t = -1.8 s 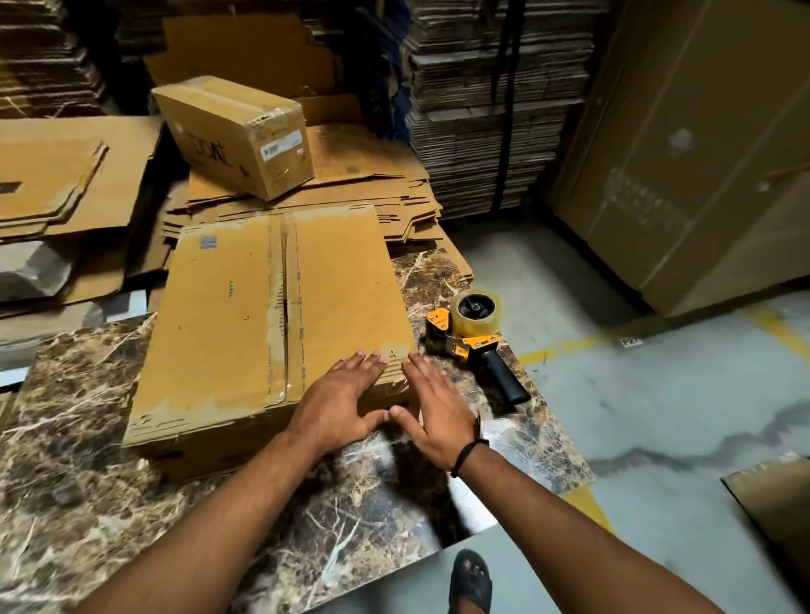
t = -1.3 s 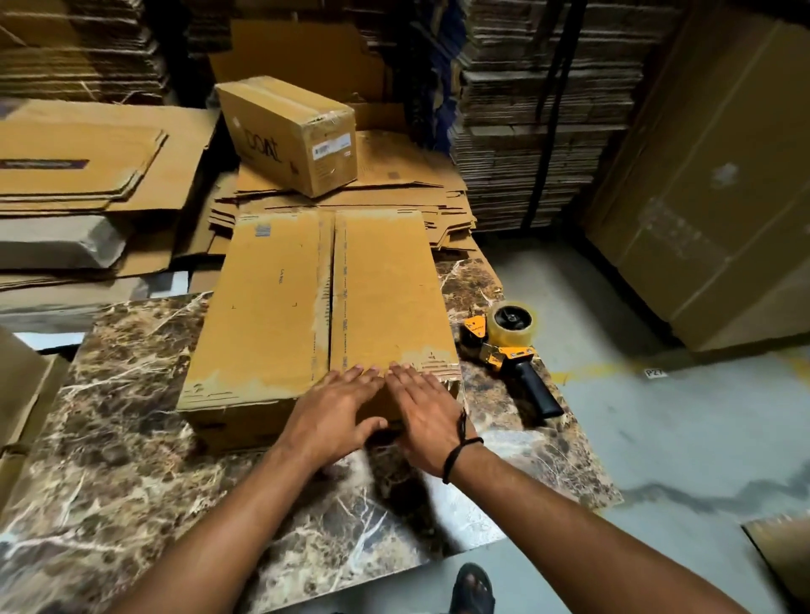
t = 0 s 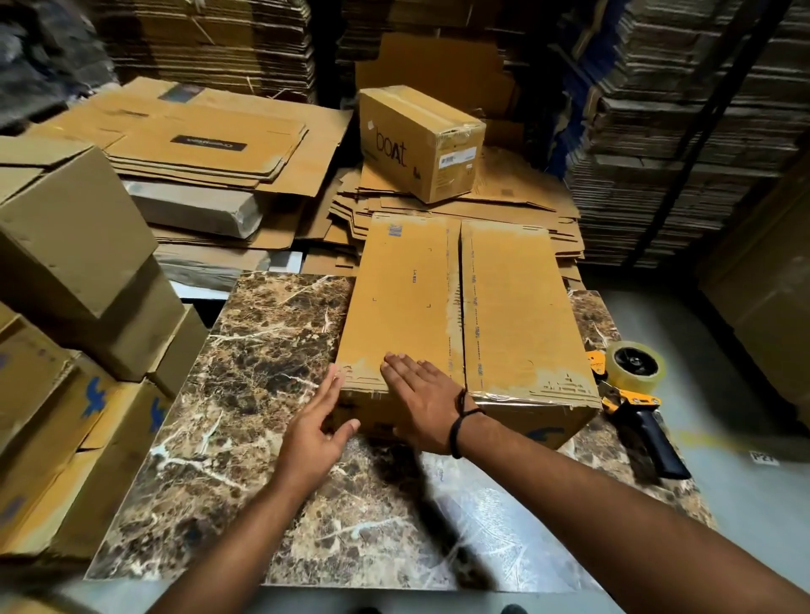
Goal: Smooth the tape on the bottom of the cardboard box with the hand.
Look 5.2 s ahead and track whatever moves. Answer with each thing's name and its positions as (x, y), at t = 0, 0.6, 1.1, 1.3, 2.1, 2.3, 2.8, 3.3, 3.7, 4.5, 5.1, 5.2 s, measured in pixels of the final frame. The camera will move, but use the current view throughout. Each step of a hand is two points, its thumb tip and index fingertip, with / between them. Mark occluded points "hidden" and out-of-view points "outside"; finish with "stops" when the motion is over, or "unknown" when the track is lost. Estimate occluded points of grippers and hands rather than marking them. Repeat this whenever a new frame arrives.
left hand: (354, 422)/(337, 366) (381, 413)/(325, 386) (353, 402)/(351, 394) (320, 388)/(321, 395) (344, 388)/(329, 362) (339, 394)/(327, 362) (342, 390)/(338, 361) (383, 397)/(378, 373) (409, 397)/(412, 366) (446, 403)/(433, 375) (490, 398)/(465, 370) (500, 398)/(465, 365)
right hand: (389, 424)/(382, 358) (388, 424)/(382, 359) (394, 425)/(382, 360) (393, 426)/(383, 360) (365, 382)/(387, 374) (366, 384)/(385, 379) (370, 387)/(388, 380) (414, 387)/(440, 381) (423, 386)/(438, 372) (470, 393)/(493, 389) (507, 396)/(529, 376) (513, 396)/(543, 387)

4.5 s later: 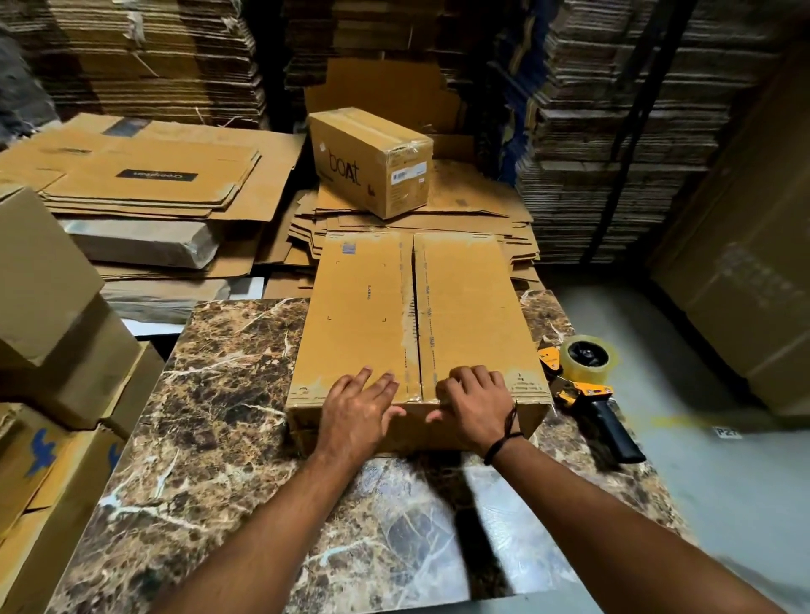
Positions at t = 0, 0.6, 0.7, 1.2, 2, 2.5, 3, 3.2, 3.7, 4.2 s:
left hand: (403, 415)/(390, 389) (441, 406)/(420, 380) (451, 404)/(420, 375) (466, 406)/(469, 372) (457, 412)/(461, 380) (468, 407)/(455, 382) (471, 405)/(455, 383) (475, 401)/(456, 388) (468, 404)/(453, 385) (461, 404)/(460, 377)
right hand: (423, 403)/(449, 396) (460, 401)/(482, 379) (466, 400)/(497, 388) (473, 404)/(492, 390) (527, 410)/(544, 388) (496, 400)/(543, 407) (552, 402)/(576, 375) (509, 405)/(552, 388) (512, 406)/(547, 399) (473, 410)/(502, 402)

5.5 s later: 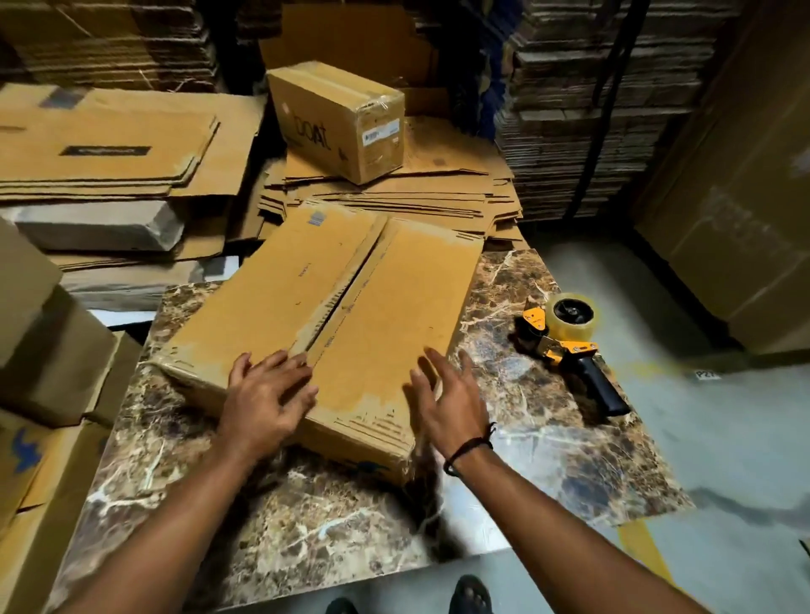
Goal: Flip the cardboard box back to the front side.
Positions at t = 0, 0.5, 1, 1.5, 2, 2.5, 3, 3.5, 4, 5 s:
large brown cardboard box: (332, 329) (319, 343) (319, 343) (339, 335) (343, 334) (334, 355) (331, 353) (341, 363) (352, 340) (362, 320)
left hand: (319, 380)/(309, 363) (312, 386)/(277, 352) (343, 393)/(304, 352) (280, 359)/(256, 315) (353, 442)/(337, 348) (249, 424)/(278, 353) (319, 387)/(306, 358) (288, 387)/(272, 361) (281, 372)/(270, 347) (357, 387)/(338, 346)
right hand: (417, 367)/(428, 342) (371, 403)/(396, 364) (438, 281)/(461, 256) (451, 337)/(475, 313) (454, 323)/(453, 292) (434, 395)/(447, 364) (420, 366)/(447, 332) (471, 325)/(494, 312) (461, 348)/(479, 322) (401, 378)/(418, 364)

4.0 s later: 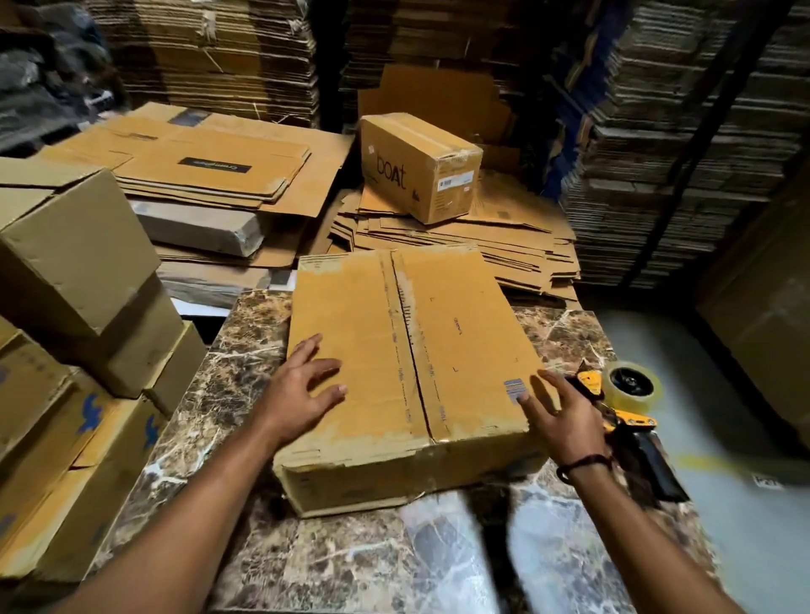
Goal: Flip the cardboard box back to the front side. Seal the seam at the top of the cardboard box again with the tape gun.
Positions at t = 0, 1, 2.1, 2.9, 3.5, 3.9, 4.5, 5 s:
large brown cardboard box: (411, 367) (426, 351) (432, 355) stops
orange and black tape gun: (629, 417) (629, 417) (629, 417) (639, 411) (656, 420) (666, 372) (421, 348) (279, 395)
left hand: (346, 385)/(338, 360) (419, 414)/(401, 370) (423, 442)/(430, 382) (527, 446)/(514, 382) (526, 442)/(518, 380) (536, 433)/(513, 382) (344, 394)/(348, 385) (254, 443)/(259, 431)
right hand: (519, 396)/(539, 373) (460, 413)/(473, 403) (429, 448)/(446, 410) (620, 458)/(648, 450) (622, 451)/(627, 459) (611, 411)/(630, 415) (428, 409)/(434, 406) (343, 427)/(353, 418)

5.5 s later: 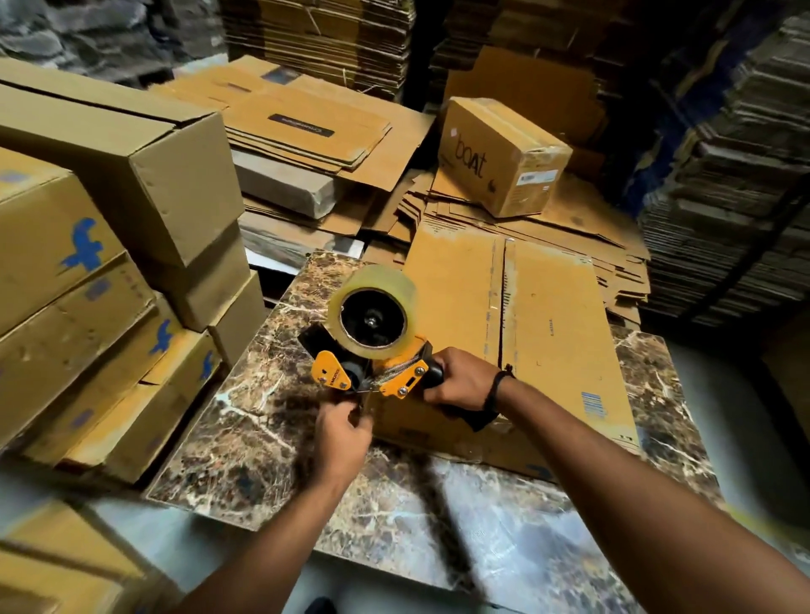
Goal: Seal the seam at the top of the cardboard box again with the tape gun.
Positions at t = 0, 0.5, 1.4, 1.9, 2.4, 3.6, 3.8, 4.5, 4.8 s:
orange and black tape gun: (380, 351) (387, 350) (458, 370) (496, 374) (500, 374) (592, 406) (595, 405) (676, 437) (678, 435)
left hand: (367, 413)/(355, 406) (362, 411)/(363, 419) (359, 403)/(362, 374) (385, 397)/(370, 373) (395, 412)/(362, 380) (454, 413)/(424, 372) (486, 424)/(452, 373) (529, 439)/(488, 381) (552, 444)/(528, 391)
right hand: (427, 396)/(437, 391) (428, 396)/(433, 391) (499, 414)/(511, 405) (536, 421)/(549, 414) (539, 418)/(559, 410) (623, 451)/(634, 445) (624, 450)/(637, 445) (687, 482)/(701, 488) (690, 485)/(700, 485)

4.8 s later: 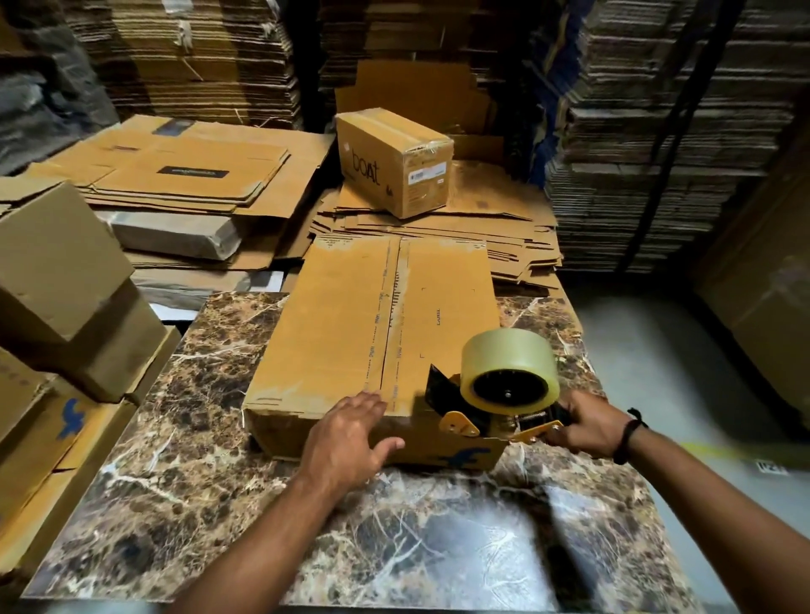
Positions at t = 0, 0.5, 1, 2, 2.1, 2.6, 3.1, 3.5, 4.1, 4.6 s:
orange and black tape gun: (508, 395) (583, 414) (583, 415) (583, 438) (576, 438) (575, 429) (567, 433) (562, 447) (589, 418) (583, 414)
left hand: (406, 433)/(386, 386) (445, 440)/(409, 388) (501, 449)/(485, 396) (466, 452)/(494, 417) (466, 449)/(495, 417) (471, 443)/(496, 417) (472, 453)/(498, 418) (472, 455)/(498, 417) (481, 455)/(494, 412) (503, 428)/(506, 387)
right hand: (547, 438)/(548, 437) (625, 457)/(604, 451) (619, 453)/(605, 450) (603, 486)/(590, 463) (586, 491)/(578, 470) (589, 486)/(578, 468) (611, 460)/(615, 457) (601, 486)/(599, 480) (594, 469)/(611, 480) (579, 453)/(586, 463)

